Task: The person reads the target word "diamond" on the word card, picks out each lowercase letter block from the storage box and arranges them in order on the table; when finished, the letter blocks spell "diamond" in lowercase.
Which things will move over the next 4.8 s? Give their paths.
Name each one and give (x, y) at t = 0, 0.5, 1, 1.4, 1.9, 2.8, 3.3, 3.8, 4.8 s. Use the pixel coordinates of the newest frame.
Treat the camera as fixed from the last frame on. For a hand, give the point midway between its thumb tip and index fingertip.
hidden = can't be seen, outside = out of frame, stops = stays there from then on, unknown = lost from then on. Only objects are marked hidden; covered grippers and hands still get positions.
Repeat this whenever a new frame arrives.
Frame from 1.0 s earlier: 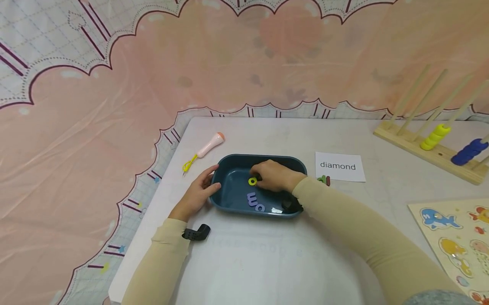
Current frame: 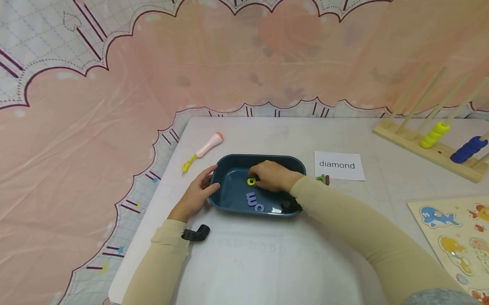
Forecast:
yellow letter a block: (251, 181) (248, 178) (252, 166) (264, 163) (287, 164) (332, 170) (340, 175) (340, 179) (336, 179)
right hand: (246, 180) (243, 176) (248, 166) (261, 164) (285, 165) (329, 171) (336, 178) (335, 180) (332, 180)

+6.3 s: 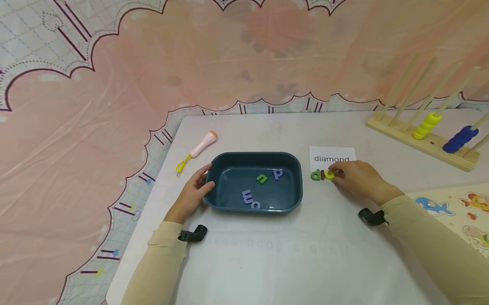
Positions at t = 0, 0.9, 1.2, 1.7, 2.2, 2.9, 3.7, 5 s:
right hand: (326, 175) (314, 163) (296, 161) (267, 167) (254, 180) (243, 190) (238, 195) (240, 194)

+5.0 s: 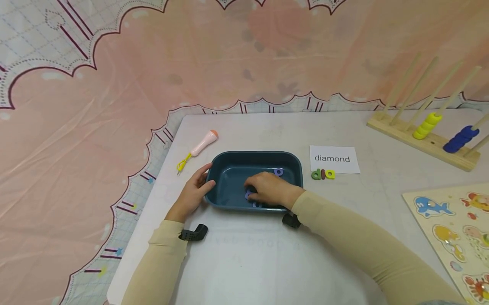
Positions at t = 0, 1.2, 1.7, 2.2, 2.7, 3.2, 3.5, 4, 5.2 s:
purple letter m block: (249, 195) (248, 194) (245, 186) (259, 177) (290, 166) (319, 162) (332, 164) (343, 166) (343, 175)
right hand: (240, 193) (243, 190) (243, 184) (258, 175) (289, 165) (318, 163) (331, 164) (340, 166) (341, 175)

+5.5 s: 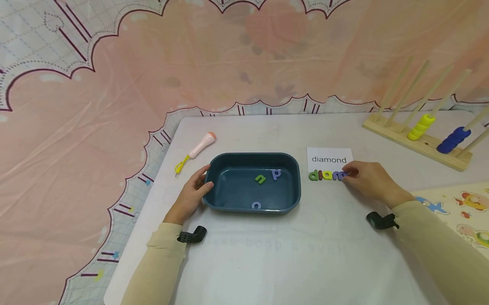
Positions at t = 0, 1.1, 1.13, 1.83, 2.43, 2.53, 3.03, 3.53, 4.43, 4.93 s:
right hand: (337, 175) (336, 175) (336, 175) (336, 175) (336, 175) (336, 175) (337, 175) (337, 167) (317, 171) (296, 173)

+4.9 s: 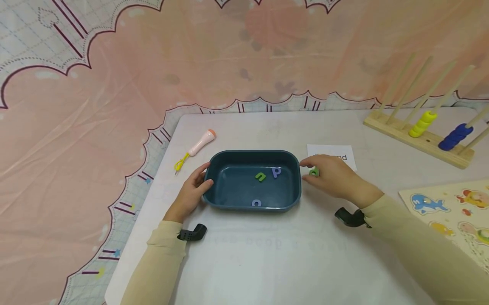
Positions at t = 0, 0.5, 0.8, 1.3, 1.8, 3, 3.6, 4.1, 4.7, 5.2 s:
right hand: (297, 171) (275, 179) (267, 183) (258, 186) (249, 192) stops

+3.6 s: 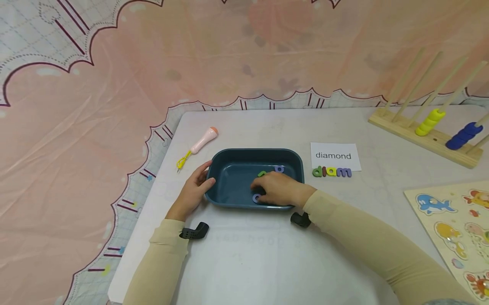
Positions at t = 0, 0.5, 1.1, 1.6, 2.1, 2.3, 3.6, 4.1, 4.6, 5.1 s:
purple letter o block: (257, 198) (256, 195) (256, 195) (257, 194) (255, 190) (257, 180) (325, 165) (348, 166) (357, 169) (357, 170)
right hand: (249, 195) (250, 194) (251, 193) (250, 193) (250, 188) (252, 180) (320, 164) (343, 166) (352, 169) (352, 171)

